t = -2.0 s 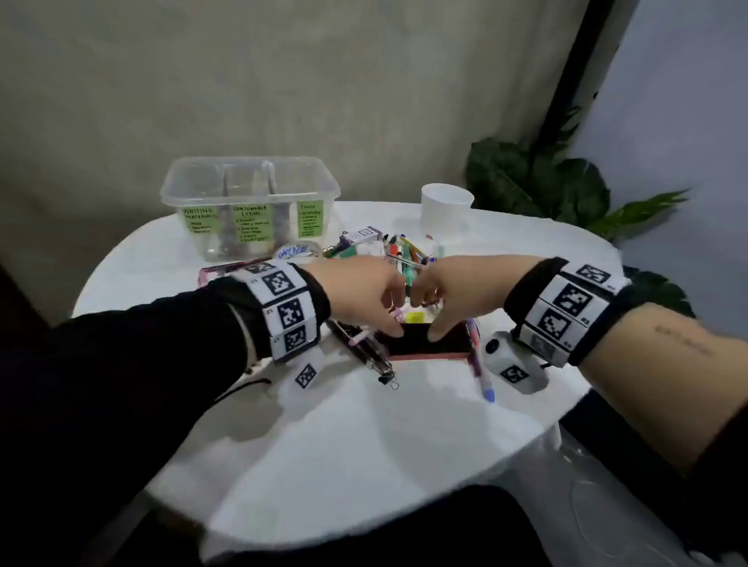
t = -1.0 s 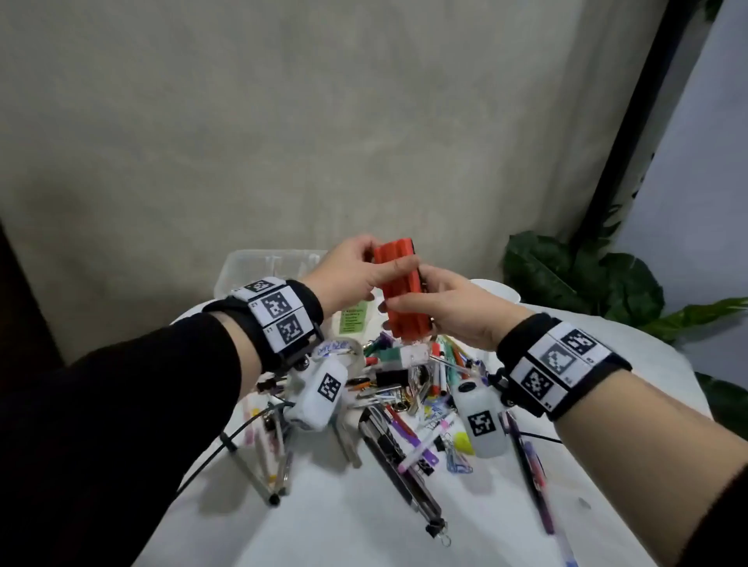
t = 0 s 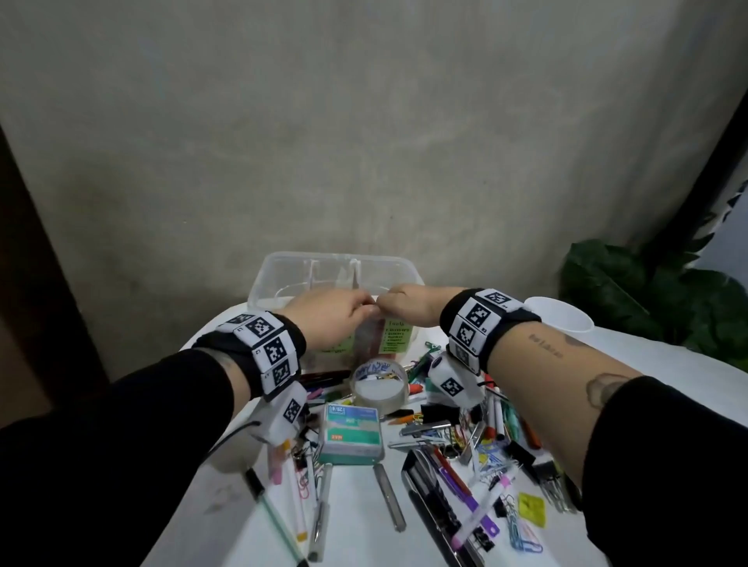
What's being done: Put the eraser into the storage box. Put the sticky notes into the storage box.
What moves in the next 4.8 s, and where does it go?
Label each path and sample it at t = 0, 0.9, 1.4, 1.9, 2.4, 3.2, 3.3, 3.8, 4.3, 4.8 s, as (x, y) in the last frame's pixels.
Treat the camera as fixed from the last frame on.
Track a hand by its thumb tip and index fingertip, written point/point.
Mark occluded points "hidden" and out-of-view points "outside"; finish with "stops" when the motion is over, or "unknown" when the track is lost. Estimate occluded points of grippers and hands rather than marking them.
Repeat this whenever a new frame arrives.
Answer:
teal sticky note pack: (351, 434) (355, 435) (499, 327) (516, 335) (472, 299) (401, 283) (397, 296) (383, 310) stops
teal sticky note pack: hidden hidden hidden (470, 339) (470, 283) (403, 277) (398, 293) (385, 307) stops
small purple and white box: (451, 363) (451, 363) (451, 363) (451, 363) (451, 363) (451, 363) (451, 363) (451, 363) (451, 363) (455, 298)
left hand: (378, 304)/(375, 304) (346, 475)/(334, 419) (471, 397)/(453, 353) (464, 316)/(469, 332) (494, 271)/(475, 281) (394, 299)/(385, 281) (391, 309)/(380, 296) (380, 313)/(374, 302) (408, 317)/(396, 319) (409, 306)/(402, 288)
right hand: (373, 301)/(383, 320) (365, 474)/(365, 423) (481, 360)/(485, 340) (512, 323)/(499, 334) (479, 269)/(459, 277) (407, 316)/(401, 311) (407, 316)/(401, 312) (406, 319)/(400, 318) (470, 331)/(452, 313) (456, 308)/(458, 298)

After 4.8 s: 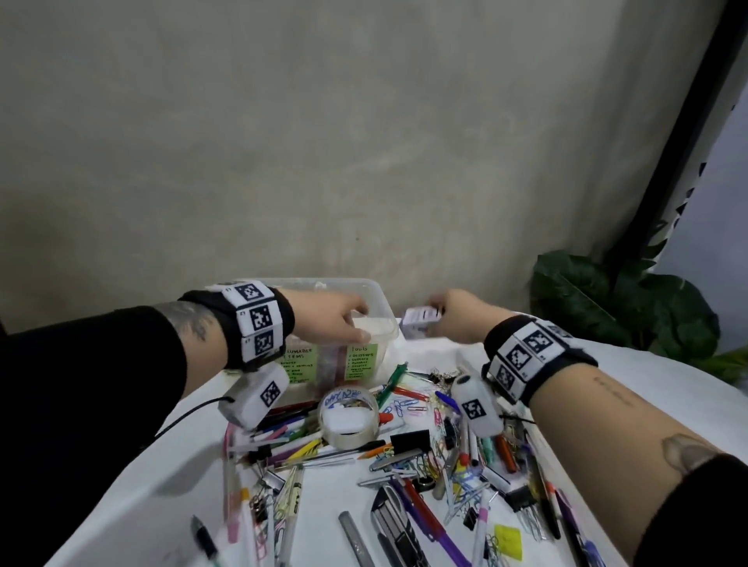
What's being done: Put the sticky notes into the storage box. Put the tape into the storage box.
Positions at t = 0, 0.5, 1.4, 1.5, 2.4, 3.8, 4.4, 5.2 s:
small purple and white box: (421, 320) (362, 289) (333, 318) (333, 319) hidden (330, 312) stops
roll of clear tape: (348, 416) (348, 416) (348, 416) (348, 416) (363, 381) (350, 302) (345, 306) (356, 313)
left hand: (373, 332)/(366, 313) (366, 285)/(380, 251) (332, 315)/(340, 312) (335, 315)/(347, 305) (347, 340)/(343, 344) (369, 350)/(357, 329) (351, 375)/(353, 346) (344, 368)/(344, 348)
right hand: (423, 330)/(425, 319) (367, 275)/(362, 246) (357, 320)/(382, 345) (356, 322)/(363, 339) (382, 383)/(378, 379) (361, 326)/(350, 286) (346, 307)/(346, 293) (355, 336)/(356, 294)

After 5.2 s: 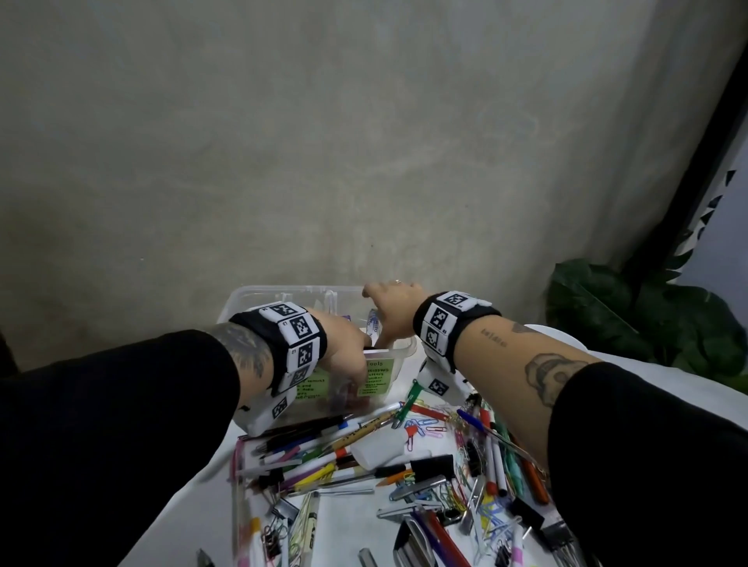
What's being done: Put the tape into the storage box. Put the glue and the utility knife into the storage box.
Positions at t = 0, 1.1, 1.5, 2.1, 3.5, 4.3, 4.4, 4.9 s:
roll of clear tape: (373, 325) (367, 332) (365, 340) stops
white glue bottle with orange cap: (379, 445) (379, 445) (379, 445) (416, 432) (403, 285) (361, 321) (371, 321) (371, 321)
silver and black utility knife: (413, 546) (413, 546) (413, 546) (413, 546) (435, 280) (366, 287) (370, 275) (400, 264)
left hand: (361, 386)/(360, 362) (369, 379)/(356, 338) (371, 378)/(362, 342) (405, 467)/(404, 428) (400, 311)/(378, 300) (361, 360)/(363, 353) (362, 357)/(359, 352) (370, 402)/(362, 360)
right hand: (371, 350)/(372, 304) (379, 338)/(365, 329) (387, 329)/(383, 315) (444, 488)/(435, 460) (401, 273)/(415, 268) (363, 307)/(370, 294) (352, 288)/(367, 285) (406, 212)/(412, 242)

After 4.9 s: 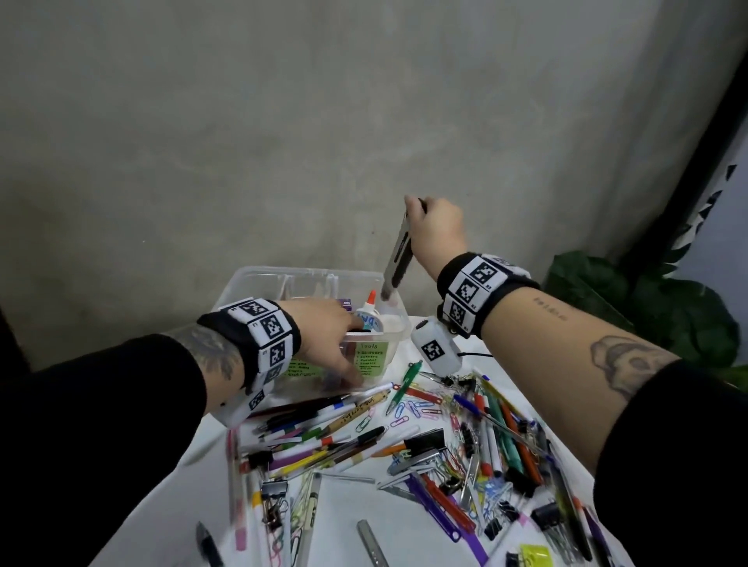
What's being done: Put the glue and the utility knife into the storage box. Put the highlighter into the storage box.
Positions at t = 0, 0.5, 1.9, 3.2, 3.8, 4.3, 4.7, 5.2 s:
roll of clear tape: (367, 321) (367, 321) (370, 299) hidden (359, 316) stops
silver and black utility knife: (401, 251) (393, 294) (382, 309) hidden hidden hidden hidden hidden
small yellow plastic piece: (535, 555) (535, 555) (535, 555) (535, 555) (535, 549) (498, 387) (369, 287) hidden
left hand: (370, 385)/(362, 345) (372, 379)/(359, 344) (369, 314)/(349, 315) (448, 377)/(448, 380) outside (523, 419)/(501, 391) (372, 298)/(365, 294) (361, 326)/(368, 325)
right hand: (408, 199)/(413, 228) (380, 268)/(392, 263) (377, 301)/(382, 289) (441, 334)/(440, 328) outside/(542, 552) (503, 424)/(524, 396) (402, 322)/(402, 310) (380, 351)/(372, 332)

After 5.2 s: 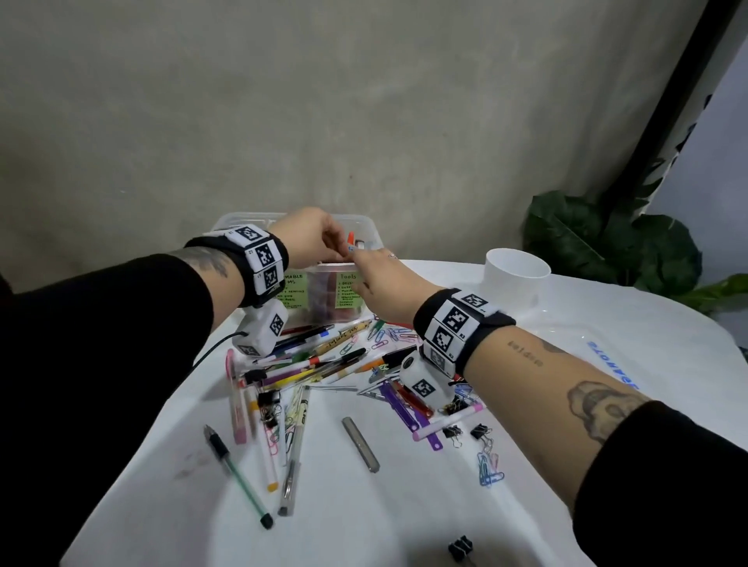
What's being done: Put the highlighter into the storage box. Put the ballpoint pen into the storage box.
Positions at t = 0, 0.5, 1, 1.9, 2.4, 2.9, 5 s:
bunch of ballpoint pens: hidden hidden (455, 423) (530, 353) (581, 484) (572, 491) (472, 303)
left hand: (340, 260)/(346, 259) (354, 250)/(348, 257) (295, 488)/(320, 451) (458, 364)/(455, 360) (552, 495)/(570, 472) (544, 494)/(568, 484) (429, 321)/(419, 323)
right hand: (358, 281)/(351, 265) (360, 293)/(348, 252) (449, 417)/(444, 406) (523, 295)/(521, 298) (611, 534)/(631, 536) (586, 523)/(614, 539) (486, 331)/(495, 322)

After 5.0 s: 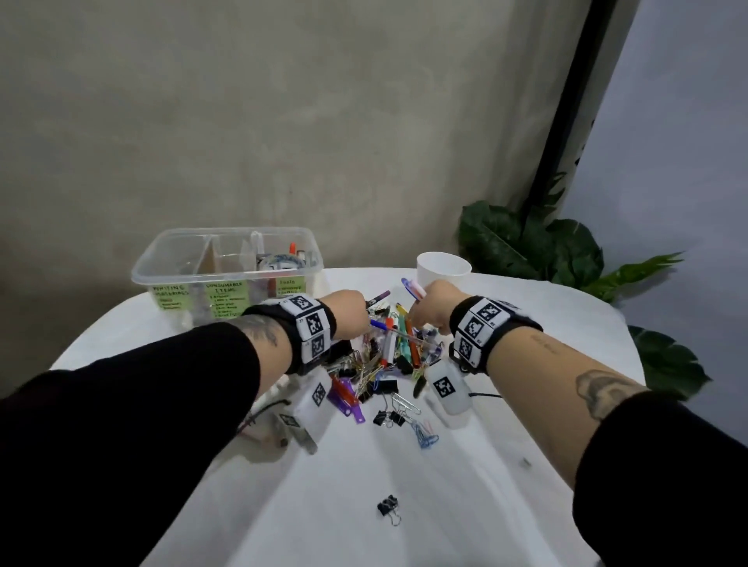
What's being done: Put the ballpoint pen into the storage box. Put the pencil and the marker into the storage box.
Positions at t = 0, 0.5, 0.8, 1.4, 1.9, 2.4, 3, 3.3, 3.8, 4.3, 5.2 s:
bunch of ballpoint pens: (400, 298) (400, 320) (401, 324) (355, 268) (262, 232) (226, 204) (176, 185) (167, 242) hidden hidden hidden
pink pen: hidden hidden hidden hidden (170, 401) (170, 401) (170, 401) (170, 401) (170, 401) (170, 401) (194, 391)
left hand: (363, 317)/(356, 320) (393, 354)/(380, 341) unknown
right hand: (413, 322)/(422, 314) (402, 332)/(407, 314) (405, 325)/(408, 331) (355, 247)/(348, 258) (268, 199)/(266, 221) (258, 209)/(193, 219) (221, 190)/(201, 231) (232, 268)/(248, 277) (232, 264)/(243, 275) (212, 305)/(201, 304) (247, 350)/(256, 344)

